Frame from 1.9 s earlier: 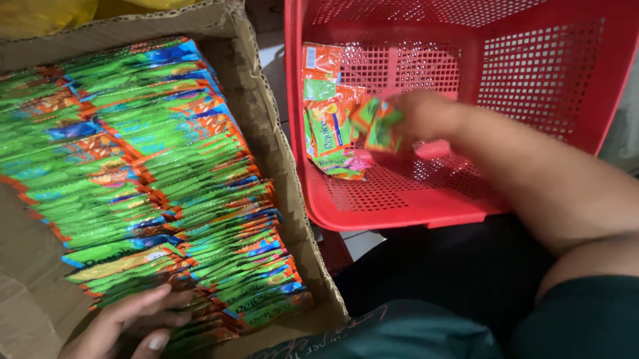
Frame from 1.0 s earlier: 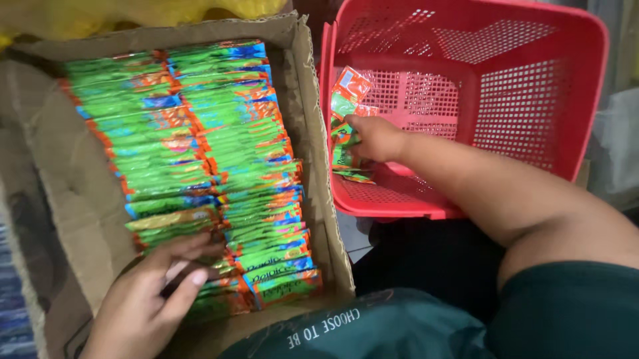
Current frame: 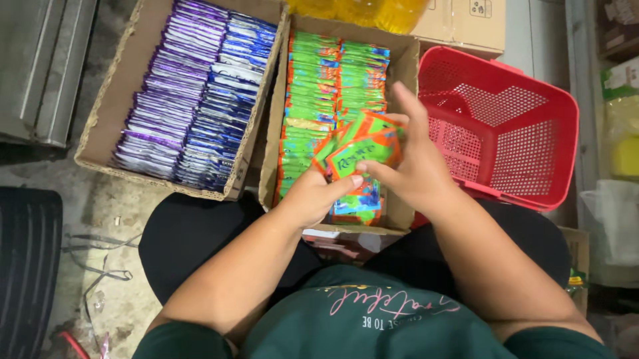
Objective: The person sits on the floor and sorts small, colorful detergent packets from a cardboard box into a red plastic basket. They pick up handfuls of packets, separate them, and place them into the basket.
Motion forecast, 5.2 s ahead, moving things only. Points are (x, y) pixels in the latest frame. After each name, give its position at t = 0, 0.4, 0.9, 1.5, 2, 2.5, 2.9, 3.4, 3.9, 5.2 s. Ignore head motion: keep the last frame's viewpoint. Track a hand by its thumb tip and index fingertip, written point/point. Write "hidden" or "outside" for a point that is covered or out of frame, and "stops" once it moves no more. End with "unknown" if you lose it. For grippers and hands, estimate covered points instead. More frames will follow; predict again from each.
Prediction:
fanned bunch of green and orange sachets: (357, 155) (348, 157) (259, 123) (290, 133) (332, 153) (273, 127) (278, 127) (291, 131) (277, 130) (270, 131)
green and orange 3-in-1 sachet: (361, 158) (369, 152) (349, 197) (343, 209) (342, 205) (342, 205) hidden hidden hidden hidden
green and orange 3-in-1 sachet: hidden hidden (271, 118) (299, 127) (351, 152) (355, 182) (341, 206) (343, 206) (343, 206) hidden
green and pink sachet: hidden hidden hidden hidden hidden (277, 117) (282, 119) (299, 127) (359, 134) (330, 198)
green and blue sachet: hidden hidden (292, 169) (313, 176) (336, 201) (305, 163) (307, 164) (315, 173) (309, 166) (301, 164)
left hand: (361, 181)/(364, 150) (357, 172)/(360, 142) (268, 134)/(260, 110) (296, 142)/(294, 119) (339, 168)/(334, 137) (276, 131)/(271, 112) (281, 132)/(280, 117) (301, 141)/(296, 121) (285, 135)/(281, 114) (274, 133)/(273, 118)
right hand: (360, 170)/(387, 95) (384, 156)/(379, 127) (365, 195)/(361, 184) (353, 214)/(352, 192) (373, 158)/(378, 142) (367, 168)/(363, 163) (345, 208)/(342, 197) (350, 195)/(350, 179) (380, 133)/(382, 125) (346, 209)/(338, 178)

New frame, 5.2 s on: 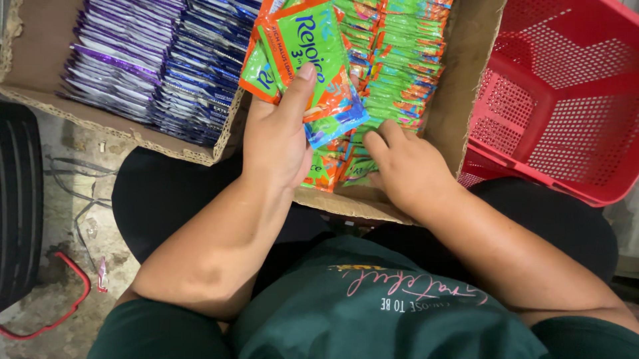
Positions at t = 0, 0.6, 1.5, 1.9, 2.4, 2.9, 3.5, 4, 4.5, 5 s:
fanned bunch of green and orange sachets: (303, 65) (305, 64) (316, 68) (324, 69) (359, 91) (304, 68) (356, 82) (185, 49) (248, 62) (295, 64)
green and pink sachet: (361, 170) (374, 188) (374, 188) (374, 188) (374, 188) hidden hidden hidden hidden hidden
green and orange 3-in-1 sachet: (308, 55) (310, 55) (324, 64) (332, 66) (395, 108) (372, 184) (379, 189) stops
green and blue sachet: (336, 122) (339, 122) (348, 130) (355, 132) (360, 129) (324, 79) (372, 117) (339, 158) (310, 194) (312, 191)
green and orange sachet with blue stripe: hidden hidden hidden hidden hidden hidden (352, 67) (188, 55) (243, 75) (317, 91)
green and orange sachet with blue stripe: hidden hidden hidden hidden hidden hidden hidden (125, 83) (191, 85) (264, 79)
left hand: (308, 71)/(309, 45) (310, 72)/(312, 45) (321, 79)/(322, 45) (321, 82)/(330, 56) (366, 110)/(371, 77) (311, 76)/(306, 43) (352, 89)/(358, 56) (171, 57)/(211, 28) (212, 72)/(255, 45) (298, 89)/(313, 53)
right hand: (373, 181)/(372, 141) (411, 153)/(398, 126) (423, 103)/(440, 52) (428, 99)/(458, 41) (407, 119)/(417, 106) (381, 184)/(387, 176) (398, 130)/(419, 95) (365, 148)/(359, 137) (334, 197)/(313, 176) (368, 115)/(369, 95)

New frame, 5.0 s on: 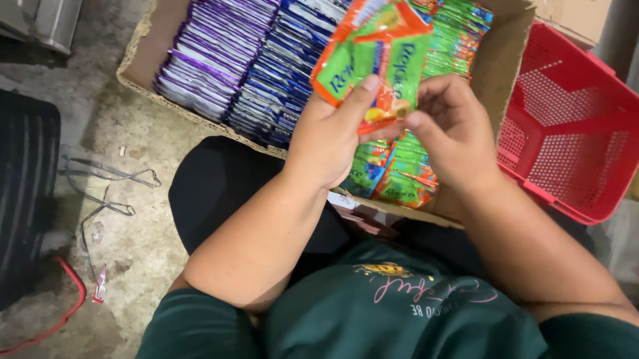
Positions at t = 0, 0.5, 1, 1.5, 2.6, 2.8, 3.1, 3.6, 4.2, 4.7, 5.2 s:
fanned bunch of green and orange sachets: (367, 62) (296, 35) (308, 40) (318, 43) hidden hidden hidden hidden hidden hidden hidden
green and orange sachet with blue stripe: (391, 80) (396, 111) (358, 172) (354, 165) (365, 169) hidden hidden hidden hidden hidden hidden
green and orange sachet with blue stripe: (342, 70) (296, 35) (308, 39) (318, 43) (400, 120) (372, 157) (364, 181) (372, 179) (372, 179) hidden hidden
orange-backed green sachet: hidden hidden hidden hidden (374, 47) (334, 39) (352, 40) (387, 43) (411, 132) (374, 176) (376, 176)
left hand: (370, 80)/(381, 57) (297, 48)/(309, 18) (304, 50)/(325, 30) (311, 50)/(336, 31) (363, 69)/(379, 49) (326, 55)/(351, 43) (340, 56)/(364, 45) (379, 87)/(388, 48) (398, 91)/(403, 52) (393, 85)/(394, 52) (398, 90)/(400, 57)
right hand: (417, 112)/(420, 96) (409, 121)/(405, 116) (368, 169)/(366, 151) (365, 202)/(346, 192) (414, 118)/(428, 79) (379, 164)/(384, 150) (368, 172)/(368, 155) (376, 143)/(383, 134) (423, 138)/(423, 125) (370, 177)/(366, 155) (375, 188)/(359, 178)

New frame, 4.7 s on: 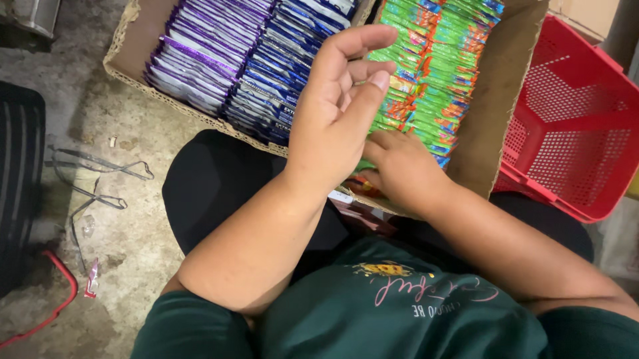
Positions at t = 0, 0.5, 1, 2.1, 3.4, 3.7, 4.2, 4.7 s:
left hand: (383, 82)/(382, 47) (388, 87)/(389, 52) (386, 95)/(390, 59) (381, 95)/(388, 55) (489, 227)/(521, 192) (489, 229)/(519, 194) stops
right hand: (363, 175)/(358, 153) (369, 186)/(352, 176) (367, 164)/(383, 89) (349, 192)/(358, 120) (463, 143)/(481, 108) (466, 143)/(488, 97) (489, 122)/(495, 107) (485, 127)/(488, 123)

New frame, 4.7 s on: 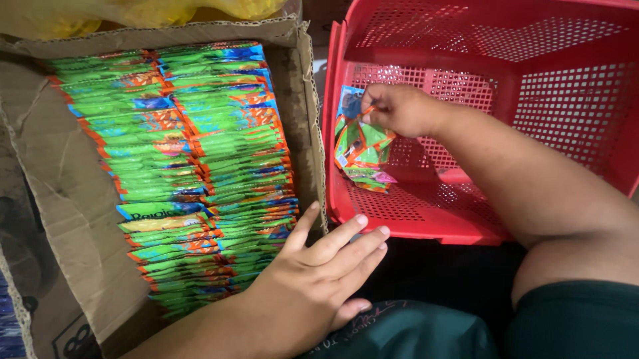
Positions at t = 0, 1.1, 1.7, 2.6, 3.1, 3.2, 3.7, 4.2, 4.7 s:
bunch of orange, green and pink sachets: (362, 140) (358, 146) (364, 145) (363, 151) (376, 119) (376, 129) (377, 142) stops
right hand: (364, 121)/(367, 112) (363, 152)/(344, 115) (369, 136)/(363, 115) (369, 135)/(349, 113) (381, 108)/(385, 88) (386, 129)/(380, 111) (394, 145)/(374, 111) (399, 137)/(381, 101) (400, 129)/(382, 108)

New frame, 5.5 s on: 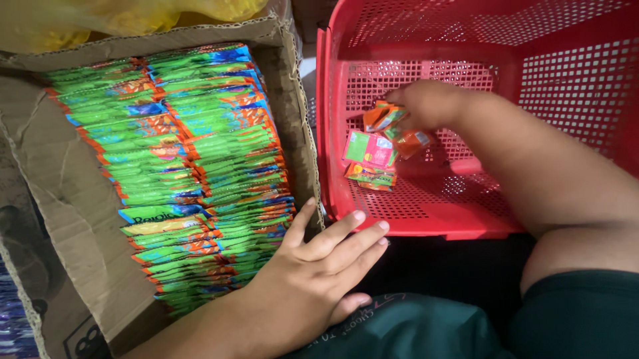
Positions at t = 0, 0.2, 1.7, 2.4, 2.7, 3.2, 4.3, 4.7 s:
bunch of orange, green and pink sachets: (391, 130) (397, 130) (376, 167) (365, 166) (367, 167) (368, 169) (383, 159) (430, 131)
left hand: (364, 304)/(380, 247) (365, 305)/(381, 248) (364, 304)/(382, 246) (366, 302)/(385, 244) (367, 303)/(386, 244) (368, 305)/(384, 245) (364, 302)/(382, 245) (358, 316)/(353, 235)
right hand: (404, 130)/(394, 109) (406, 128)/(398, 114) (388, 150)/(359, 143) (370, 175)/(347, 142) (364, 186)/(350, 144) (383, 196)/(356, 154) (385, 166)/(364, 147) (436, 149)/(399, 104)

